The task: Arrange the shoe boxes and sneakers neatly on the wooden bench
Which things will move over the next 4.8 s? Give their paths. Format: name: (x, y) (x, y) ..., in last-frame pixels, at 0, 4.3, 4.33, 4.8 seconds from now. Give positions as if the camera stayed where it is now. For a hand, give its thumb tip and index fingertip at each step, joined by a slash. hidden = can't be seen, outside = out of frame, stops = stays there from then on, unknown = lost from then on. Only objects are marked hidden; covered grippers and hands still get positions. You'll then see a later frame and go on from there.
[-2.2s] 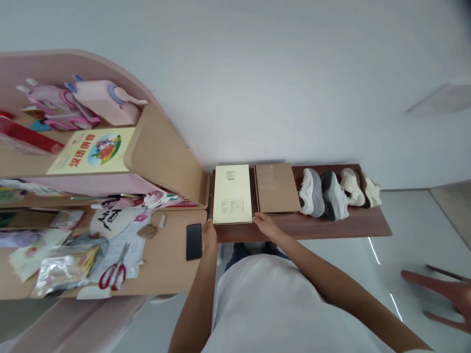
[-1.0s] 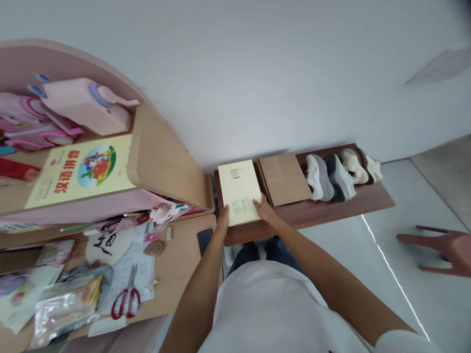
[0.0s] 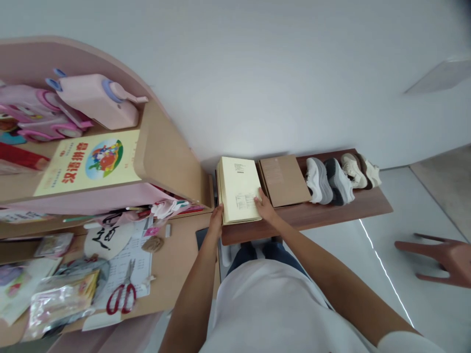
left hand: (221, 204)/(226, 205) (229, 208)/(221, 201) (229, 208)/(220, 202) (269, 196)/(260, 189)

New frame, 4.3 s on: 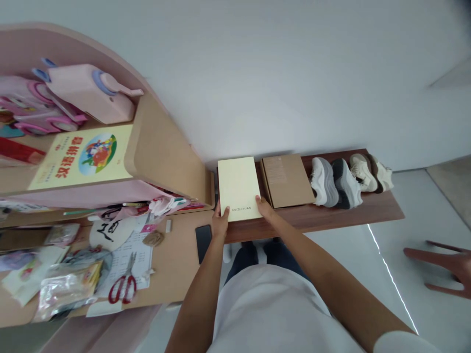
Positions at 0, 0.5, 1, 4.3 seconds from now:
left hand: (229, 207)/(220, 200) (269, 197)/(261, 188) (264, 191)/(266, 192) (270, 198)/(264, 195)

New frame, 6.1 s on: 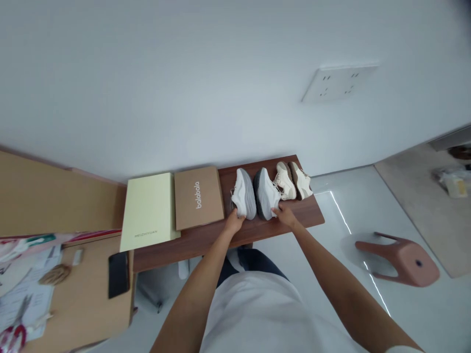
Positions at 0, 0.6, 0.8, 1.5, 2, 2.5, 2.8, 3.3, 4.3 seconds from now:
white sneaker with grey sole: (266, 193) (263, 186) (261, 183) (257, 183) stops
small cream sneaker: (301, 180) (301, 180) (301, 180) (301, 180) (301, 180) (301, 180) (301, 180) (300, 179) (296, 171)
right hand: (272, 209)/(273, 211) (262, 203)/(265, 201) (258, 201)/(261, 201) (254, 202)/(256, 203) (253, 203)/(256, 201) (287, 197)/(285, 191) (310, 197)/(309, 189) (304, 195)/(303, 193) (296, 186)/(293, 182)

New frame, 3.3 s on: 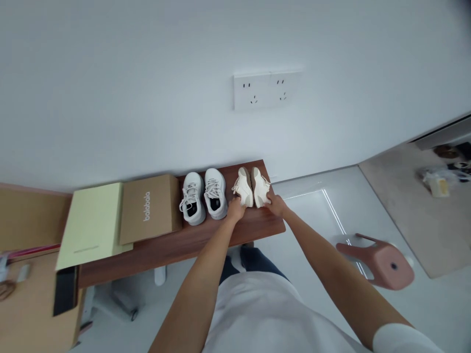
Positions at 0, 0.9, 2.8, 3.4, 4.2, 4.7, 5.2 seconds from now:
white sneaker with grey sole: (193, 198) (193, 198) (193, 198) (193, 198) (192, 198) (202, 202) (204, 204)
white sneaker with grey sole: (215, 193) (215, 193) (215, 193) (215, 193) (218, 193) (230, 201) (231, 204)
small cream sneaker: (261, 187) (257, 178) (266, 181) (267, 185) stops
left hand: (245, 206)/(242, 202) (242, 197)/(244, 188) (248, 194)/(247, 192) (243, 206)/(237, 201) (196, 217)/(194, 218) (199, 219)/(204, 217) (204, 223)/(198, 216)
right hand: (265, 204)/(265, 201) (256, 195)/(255, 190) (270, 189)/(272, 191) (277, 195)/(274, 194) (220, 213)/(225, 210) (240, 217)/(239, 217) (238, 229)/(235, 232)

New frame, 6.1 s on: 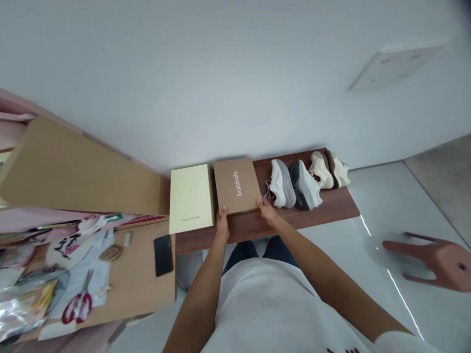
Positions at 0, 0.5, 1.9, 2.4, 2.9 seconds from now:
pale yellow shoe box: (191, 198) (191, 198) (191, 198) (195, 200) (182, 204)
brown cardboard shoe box: (237, 185) (239, 190) (246, 190) stops
left hand: (224, 207)/(222, 206) (252, 222)/(221, 211) (177, 224)/(172, 219) unknown
right hand: (258, 200)/(256, 197) (251, 200)/(242, 204) (227, 224)/(228, 215) (213, 214)/(213, 211) (199, 219)/(193, 224)

